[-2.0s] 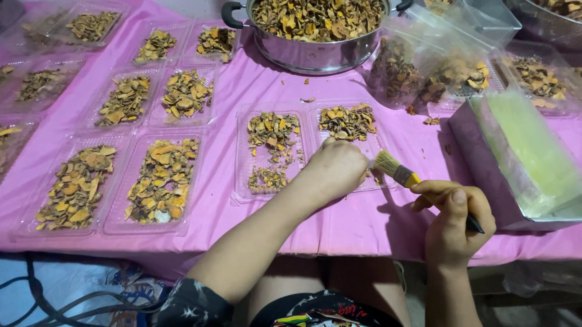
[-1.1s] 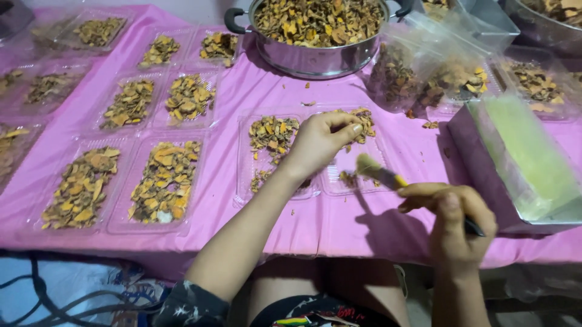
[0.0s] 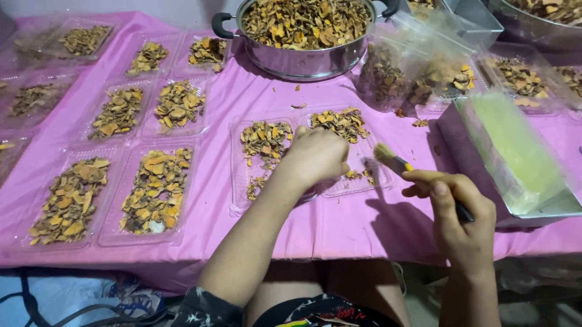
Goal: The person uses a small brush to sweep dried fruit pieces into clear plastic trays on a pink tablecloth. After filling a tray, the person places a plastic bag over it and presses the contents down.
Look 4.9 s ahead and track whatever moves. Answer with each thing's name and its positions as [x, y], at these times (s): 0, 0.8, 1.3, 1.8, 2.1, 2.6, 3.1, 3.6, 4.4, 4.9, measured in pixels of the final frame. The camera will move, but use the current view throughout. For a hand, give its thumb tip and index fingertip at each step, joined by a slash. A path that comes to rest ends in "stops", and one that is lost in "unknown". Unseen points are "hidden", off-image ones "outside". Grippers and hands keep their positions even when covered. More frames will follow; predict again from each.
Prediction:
small yellow-handled paintbrush: [409, 170] [396, 182] [401, 173] [410, 177] [413, 178] [417, 178] [406, 173] stops
left hand: [341, 169]/[337, 170] [359, 182]/[346, 177] [352, 184]/[342, 171] [357, 183]/[342, 174] [355, 177]/[356, 176] [360, 174]/[374, 171] [357, 179]/[358, 179] [348, 168]/[358, 173] [338, 166]/[344, 173] [359, 129]/[367, 124]
right hand: [439, 182]/[415, 177] [429, 190]/[405, 191] [433, 182]/[417, 188] [444, 184]/[425, 196] [452, 186]/[438, 203] [459, 187]/[443, 203] [439, 182]/[422, 189] [436, 182]/[421, 190] [436, 183]/[422, 191] [454, 186]/[433, 198]

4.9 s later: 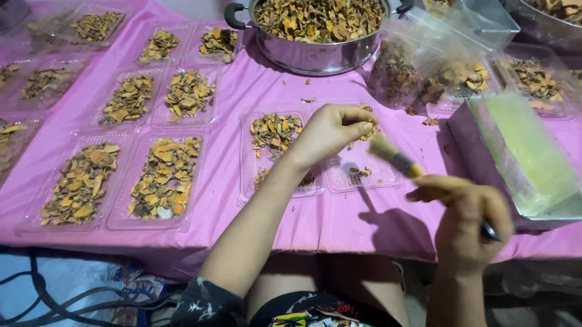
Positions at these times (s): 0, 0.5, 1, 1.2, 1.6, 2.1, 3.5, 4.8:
small yellow-handled paintbrush: [416, 173] [415, 179] [417, 178] [423, 171] [457, 107] [324, 133] [330, 147] [293, 162]
left hand: [370, 127]/[378, 122] [332, 112]/[354, 112] [369, 325]/[367, 326] [303, 292]/[301, 289] [307, 301]/[302, 290] [304, 286]/[300, 287] [302, 278]/[294, 278] [305, 310]/[293, 310]
right hand: [468, 190]/[445, 201] [452, 193]/[434, 200] [464, 195]/[447, 202] [469, 191]/[454, 196] [436, 147]/[434, 143] [308, 178]/[309, 159] [321, 146]/[334, 134] [500, 167]/[527, 153]

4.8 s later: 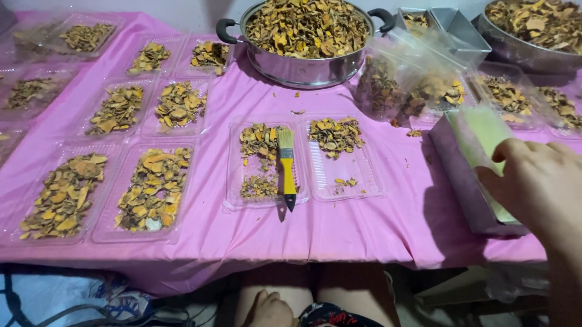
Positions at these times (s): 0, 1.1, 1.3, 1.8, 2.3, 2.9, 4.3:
small clear plastic zip bag: [491, 150] [508, 159] [509, 157] [514, 126] [521, 66] [369, 124] [349, 126]
left hand: [299, 317]/[287, 318] [289, 315]/[279, 310] [286, 320]/[276, 322] outside/[308, 322] [428, 212]/[465, 141] [382, 173]/[362, 70] [347, 157]/[347, 81]
right hand: [477, 171]/[500, 158] [528, 154]/[529, 161] [544, 156]/[537, 157] unknown

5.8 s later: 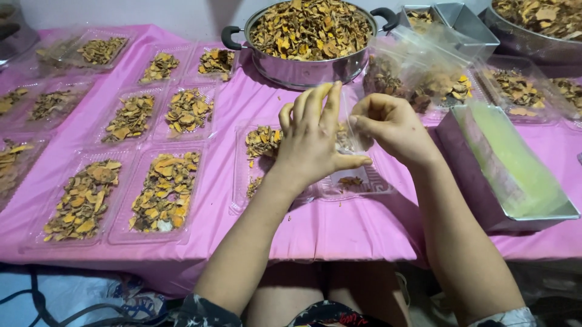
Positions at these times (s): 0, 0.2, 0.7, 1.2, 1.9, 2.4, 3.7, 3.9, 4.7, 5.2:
small clear plastic zip bag: [350, 125] [347, 121] [342, 117] [343, 119] [352, 118] [346, 119] [319, 119] [321, 121] [321, 127] [322, 120]
handful of dried fruit pieces: hidden hidden hidden hidden hidden hidden [343, 123] [348, 108] [340, 127] [334, 119]
left hand: [366, 164]/[337, 84] [360, 155]/[340, 87] [342, 139]/[327, 80] [336, 129]/[335, 79] [350, 154]/[336, 84] [352, 154]/[336, 97] [329, 142]/[308, 102] [330, 142]/[312, 103] [340, 146]/[327, 109] [337, 138]/[321, 104]
right hand: [346, 121]/[347, 117] [350, 122]/[350, 117] [352, 109]/[356, 102] [333, 131]/[324, 122] [349, 123]/[338, 121] [351, 111]/[338, 116] [340, 121]/[338, 109] [343, 113]/[344, 103] [350, 110]/[344, 103] [353, 124]/[335, 106]

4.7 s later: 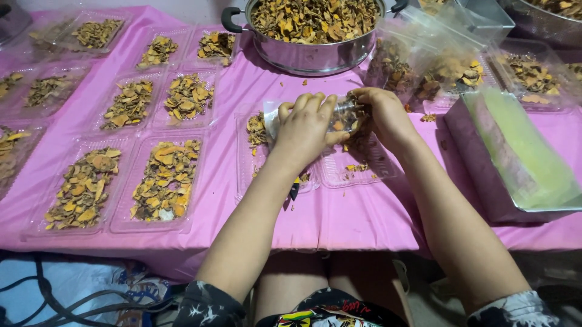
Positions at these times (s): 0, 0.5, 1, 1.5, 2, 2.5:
small clear plastic zip bag: [327, 116] [329, 110] [332, 107] [339, 108] [342, 98] [310, 78]
handful of dried fruit pieces: [347, 116] [342, 108] [342, 103] [345, 107] [344, 104] [309, 89]
left hand: [348, 137]/[334, 97] [345, 129]/[328, 92] [348, 128]/[329, 88] [350, 132]/[333, 86] [343, 128]/[329, 76] [329, 94]/[290, 46]
right hand: [359, 98]/[352, 91] [361, 114]/[343, 95] [363, 111]/[343, 85] [369, 103]/[354, 80] [369, 79]/[352, 66] [365, 102]/[357, 93]

